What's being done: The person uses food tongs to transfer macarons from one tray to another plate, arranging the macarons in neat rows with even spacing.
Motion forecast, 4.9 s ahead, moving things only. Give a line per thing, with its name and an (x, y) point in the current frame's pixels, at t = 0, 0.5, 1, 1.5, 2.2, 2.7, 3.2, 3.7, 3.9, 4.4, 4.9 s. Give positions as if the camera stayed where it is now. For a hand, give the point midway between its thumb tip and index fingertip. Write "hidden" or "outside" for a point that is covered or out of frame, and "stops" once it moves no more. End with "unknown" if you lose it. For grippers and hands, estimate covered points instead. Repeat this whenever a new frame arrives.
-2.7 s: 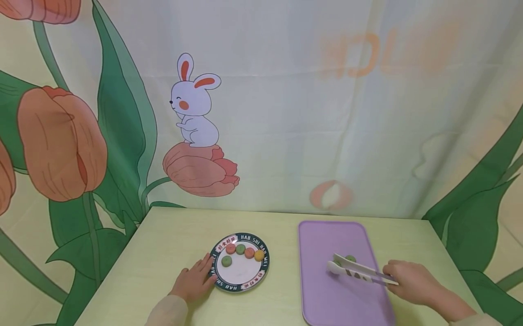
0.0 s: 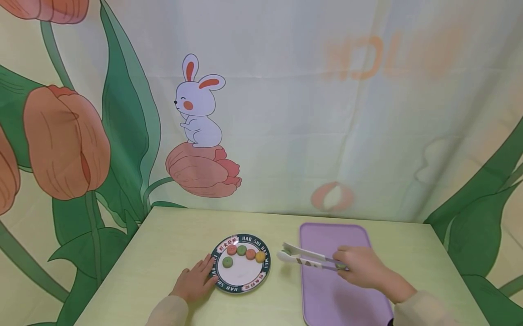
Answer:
white food tongs: (313, 259) (302, 259) (295, 260) (287, 260) (278, 263) (272, 264) (266, 264) (262, 263) (261, 264) (258, 264) (257, 263)
green macaron: (287, 252) (276, 252) (268, 254) (262, 256) (255, 259) (249, 261) (244, 262) (241, 262) stops
right hand: (326, 257) (315, 256) (308, 257) (302, 257) (292, 258) (286, 258) (281, 258) (277, 257) (276, 256) stops

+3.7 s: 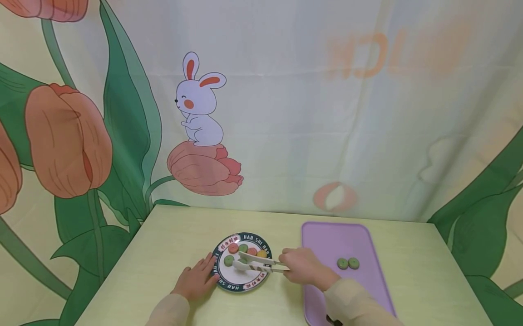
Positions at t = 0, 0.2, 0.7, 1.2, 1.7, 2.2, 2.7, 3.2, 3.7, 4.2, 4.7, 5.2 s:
white food tongs: (263, 263) (262, 263) (259, 263) (258, 262) (260, 261) (264, 259) (267, 262) (274, 265) (280, 266) (288, 268) (298, 269) (310, 268)
right hand: (278, 257) (277, 256) (275, 256) (274, 256) (277, 254) (282, 254) (285, 256) (291, 258) (297, 260) (305, 263) (313, 266) (322, 267)

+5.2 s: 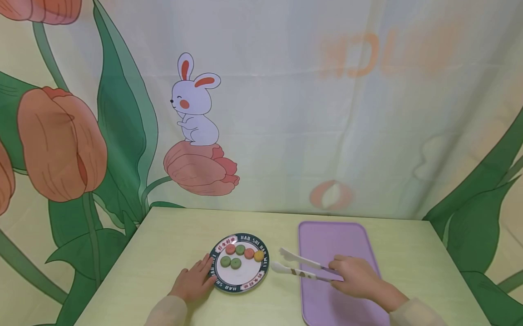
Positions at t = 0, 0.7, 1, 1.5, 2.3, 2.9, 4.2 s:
white food tongs: (307, 267) (318, 268) (323, 267) (331, 267) (344, 267) (355, 267) (361, 266)
right hand: (319, 266) (326, 263) (330, 263) (337, 265) (350, 269) (361, 271) (366, 269)

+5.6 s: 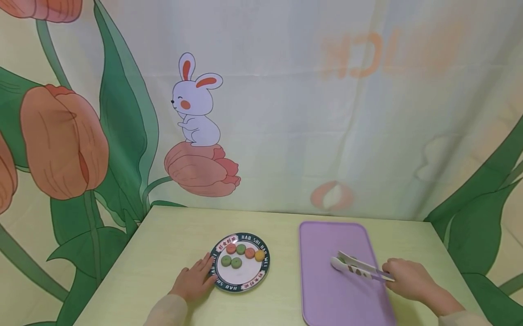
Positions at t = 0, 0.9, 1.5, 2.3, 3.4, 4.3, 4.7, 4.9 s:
white food tongs: (362, 267) (358, 259) (351, 256) (334, 254) (311, 255) (293, 258) (288, 260) (286, 262)
green macaron: (341, 260) (334, 250) (326, 247) (310, 246) (286, 249) (270, 254) (266, 256) (264, 258)
right hand: (368, 269) (363, 260) (357, 257) (343, 255) (322, 252) (308, 255) (303, 256) (301, 256)

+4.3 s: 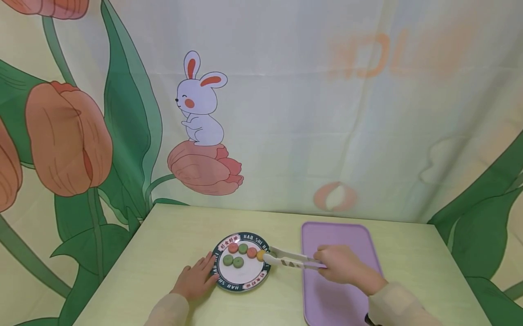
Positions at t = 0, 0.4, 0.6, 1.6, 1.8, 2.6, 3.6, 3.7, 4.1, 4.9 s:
white food tongs: (295, 259) (290, 261) (288, 263) (273, 264) (272, 264) (268, 265) (270, 266) (272, 266) (277, 270) (293, 271)
green macaron: (272, 254) (268, 257) (266, 258) (254, 261) (253, 262) (248, 263) stops
right hand: (310, 256) (305, 257) (302, 257) (289, 257) (287, 257) (283, 257) (287, 258) (290, 258) (295, 260) (308, 263)

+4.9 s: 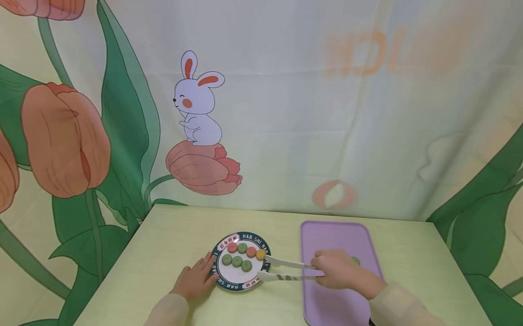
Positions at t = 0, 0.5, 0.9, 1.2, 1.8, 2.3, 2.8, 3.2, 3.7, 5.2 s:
white food tongs: (292, 270) (300, 269) (307, 268) (315, 266) (326, 266) (336, 266) (345, 266) (353, 267) (362, 268) (376, 267)
right hand: (307, 262) (314, 262) (321, 263) (327, 262) (337, 263) (344, 263) (353, 267) (360, 269) (367, 270) (380, 270)

